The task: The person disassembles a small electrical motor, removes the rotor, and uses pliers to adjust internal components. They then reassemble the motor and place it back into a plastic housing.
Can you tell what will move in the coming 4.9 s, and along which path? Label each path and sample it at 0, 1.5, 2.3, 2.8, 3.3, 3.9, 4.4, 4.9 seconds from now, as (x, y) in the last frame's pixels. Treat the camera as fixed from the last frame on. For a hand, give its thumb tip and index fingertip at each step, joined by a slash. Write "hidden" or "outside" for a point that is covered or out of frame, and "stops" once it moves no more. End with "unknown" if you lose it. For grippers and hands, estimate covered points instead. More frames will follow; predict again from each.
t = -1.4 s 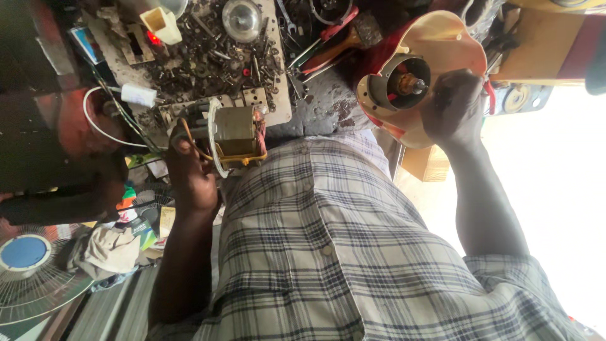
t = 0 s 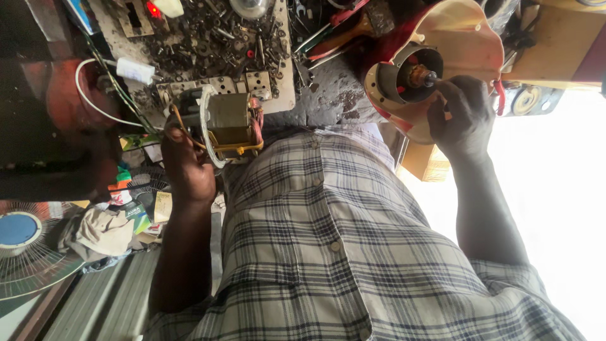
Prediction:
metal motor stator assembly with wires: (225, 123) (337, 133) (378, 72) (364, 68) (362, 67) (356, 69) stops
left hand: (177, 135)/(192, 124) (351, 176)/(288, 101) (388, 100)/(363, 35) (372, 95)/(347, 41) (370, 93)/(348, 35) (364, 95)/(339, 35) (362, 94)/(339, 40) (368, 97)/(337, 37)
right hand: (440, 98)/(441, 87) (448, 114)/(453, 107) (457, 112)/(467, 109) (445, 120)/(467, 101) (443, 122)/(469, 101) (431, 122)/(457, 101) (428, 116)/(459, 88) (371, 108)/(375, 38)

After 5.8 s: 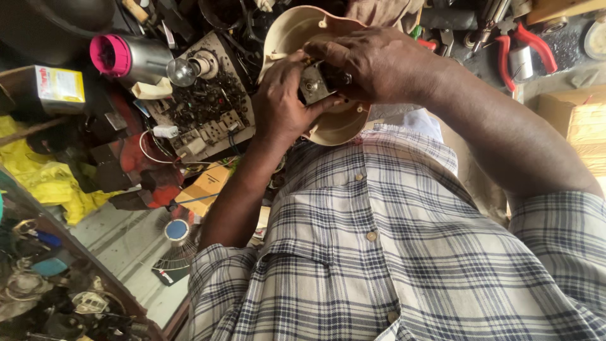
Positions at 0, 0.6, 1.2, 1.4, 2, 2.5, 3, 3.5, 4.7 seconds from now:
metal motor stator assembly with wires: (320, 82) (319, 84) (308, 91) (308, 89) (321, 76) (324, 76) (322, 75) (314, 82) (308, 86)
red and cream plastic housing: (317, 74) (317, 74) (332, 61) (331, 61) (339, 56) (341, 54) (338, 52) (334, 58) (333, 59)
left hand: (341, 100)/(299, 58) (347, 107)/(313, 46) (352, 68)/(324, 39) (362, 84)/(324, 58) (382, 84)/(330, 55) (388, 81)/(328, 51) (395, 82)/(336, 48) (387, 90)/(335, 53) (381, 97)/(336, 59)
right hand: (332, 98)/(310, 42) (359, 90)/(335, 43) (383, 83)/(353, 32) (395, 64)/(361, 21) (430, 38)/(385, 2) (441, 33)/(390, 3) (430, 34)/(382, 11) (417, 43)/(373, 23) (408, 65)/(367, 31)

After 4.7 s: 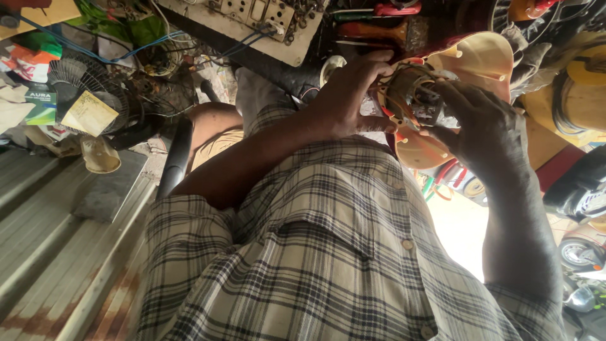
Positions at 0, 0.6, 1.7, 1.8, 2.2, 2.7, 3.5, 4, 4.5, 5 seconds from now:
metal motor stator assembly with wires: (417, 95) (417, 94) (437, 104) (437, 104) (437, 104) (437, 104) (427, 97) (432, 99) (431, 97) (428, 102)
red and cream plastic housing: (447, 97) (445, 98) (396, 91) (395, 91) (398, 91) (410, 97) (455, 103) (464, 103) stops
grey-brown cloth rag: (526, 57) (526, 57) (476, 57) (477, 54) (467, 69) (536, 62) stops
left hand: (392, 131)/(390, 67) (385, 132)/(384, 65) (335, 111)/(335, 50) (334, 111)/(335, 51) (335, 114)/(333, 55) (346, 123)/(345, 59) (389, 105)/(374, 89) (422, 107)/(411, 96) (416, 101)/(406, 94) (410, 101)/(402, 94)
right hand: (428, 130)/(438, 83) (421, 124)/(435, 83) (475, 73)/(510, 61) (466, 72)/(499, 56) (466, 88)/(468, 87) (497, 120)/(522, 111) (444, 128)/(456, 92) (455, 131)/(464, 99) (452, 128)/(463, 99) (453, 133)/(461, 105)

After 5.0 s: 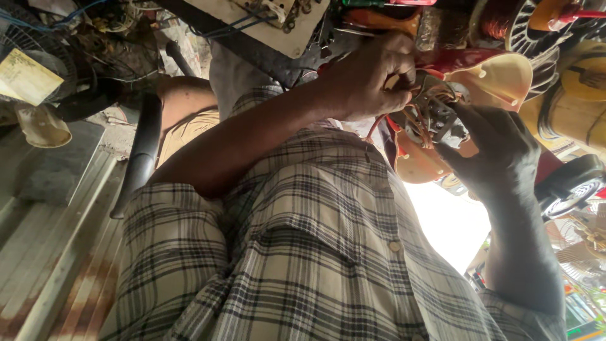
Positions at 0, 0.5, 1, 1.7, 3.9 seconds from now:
left hand: (408, 100)/(401, 91) (410, 104)/(409, 90) (414, 106)/(412, 94) (393, 113)/(391, 102) unknown
right hand: (446, 137)/(460, 110) (447, 140)/(462, 112) (451, 140)/(469, 111) (450, 152)/(468, 118) unknown

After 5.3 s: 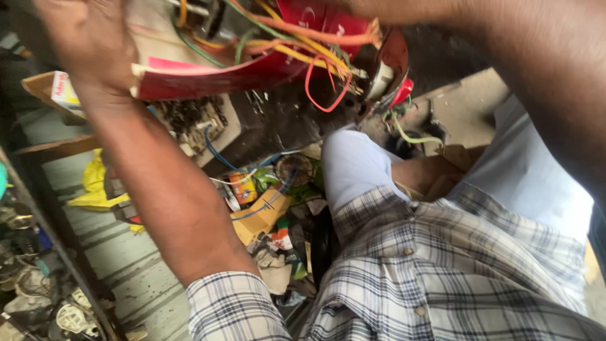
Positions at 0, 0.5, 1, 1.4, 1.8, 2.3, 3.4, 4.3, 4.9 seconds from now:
metal motor stator assembly with wires: hidden outside outside outside outside outside outside (294, 23) (317, 11)
red and cream plastic housing: (256, 47) (250, 15) outside outside outside outside (264, 7) outside outside
right hand: (307, 4)/(325, 21) (330, 36)/outside (340, 42)/outside (336, 45)/outside (328, 59)/outside (338, 55)/outside (354, 65)/outside (408, 53)/outside (470, 3)/outside

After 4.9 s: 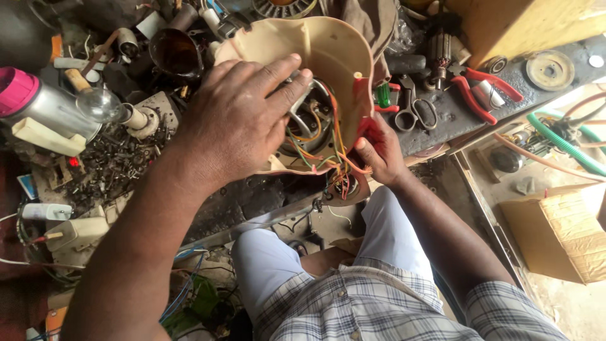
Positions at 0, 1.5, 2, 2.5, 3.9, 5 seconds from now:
metal motor stator assembly with wires: (308, 116) (300, 105) (311, 107) (301, 112) (316, 97) (314, 104)
red and cream plastic housing: (298, 93) (307, 98) (321, 98) (307, 107) (328, 92) (320, 95)
grey-brown cloth rag: (369, 28) (369, 28) outside hidden hidden hidden
dark-handled hammer: (405, 64) (405, 64) (405, 64) (405, 64) hidden (410, 48)
left hand: (282, 116)/(303, 72) (307, 120)/(288, 82) (319, 127)/(298, 86) (306, 134)/(285, 92) (325, 118)/(305, 75) (321, 124)/(299, 83)
right hand: (359, 143)/(356, 117) (363, 54)/outside outside unknown

